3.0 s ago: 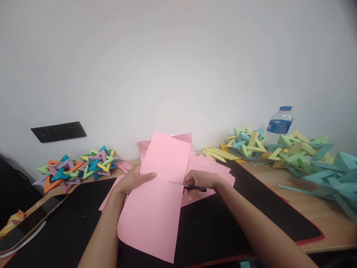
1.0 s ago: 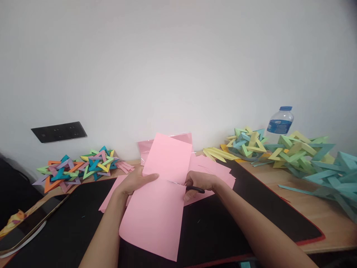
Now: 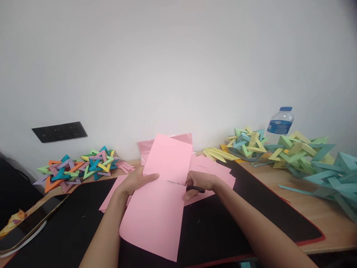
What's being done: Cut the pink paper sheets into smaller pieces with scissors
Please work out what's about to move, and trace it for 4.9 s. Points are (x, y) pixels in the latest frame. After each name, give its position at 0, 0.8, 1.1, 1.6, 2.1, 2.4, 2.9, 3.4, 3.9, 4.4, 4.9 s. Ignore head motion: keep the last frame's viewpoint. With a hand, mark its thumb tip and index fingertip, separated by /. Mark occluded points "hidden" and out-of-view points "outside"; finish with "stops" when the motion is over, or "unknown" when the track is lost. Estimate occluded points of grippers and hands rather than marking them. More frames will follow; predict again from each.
creased pink paper sheet: (161, 192) (162, 194) (162, 194) (162, 194) (162, 194) (162, 194) (162, 193) (162, 193) (162, 193) (160, 182) (144, 156)
black-handled scissors: (188, 187) (188, 188) (188, 188) (188, 188) (188, 187) (188, 187) (188, 186) (188, 186) (188, 187) (190, 187) (185, 170)
left hand: (161, 174)/(160, 170) (160, 177)/(158, 171) (159, 178)/(157, 170) (159, 178)/(158, 170) (159, 177)/(158, 170) (160, 177)/(159, 171) (160, 177)/(159, 171) (159, 177)/(159, 171) (161, 176)/(160, 172) (156, 167)/(157, 167) (119, 153)/(125, 150)
right hand: (186, 203)/(185, 199) (188, 205)/(182, 196) (188, 205)/(188, 196) (188, 205)/(188, 195) (188, 204)/(188, 195) (188, 204)/(189, 195) (187, 204)/(187, 196) (187, 203)/(187, 195) (186, 203)/(187, 196) (185, 199)/(186, 195) (178, 173)/(180, 175)

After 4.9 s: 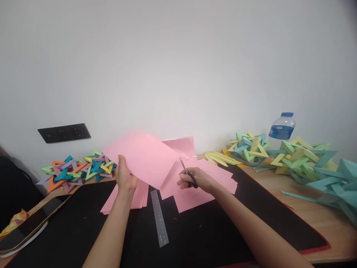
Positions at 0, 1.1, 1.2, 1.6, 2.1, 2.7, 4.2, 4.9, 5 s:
creased pink paper sheet: (146, 159) (154, 150) (154, 149) (172, 178) (170, 181) (168, 181) (158, 185) (157, 190) (157, 190)
black-handled scissors: (187, 173) (183, 176) (183, 175) (191, 169) (201, 163) (198, 162) (195, 186) stops
right hand: (181, 176)/(182, 178) (178, 170)/(175, 179) (179, 170)/(175, 178) (185, 163)/(186, 165) (192, 159)/(199, 161) (187, 161)/(193, 160) (195, 201)/(184, 193) (198, 203)/(185, 195) (198, 203)/(185, 195)

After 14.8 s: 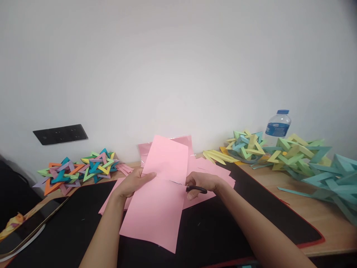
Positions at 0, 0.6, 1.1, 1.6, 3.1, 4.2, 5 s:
right hand: (190, 204)/(185, 198) (190, 203)/(191, 197) stops

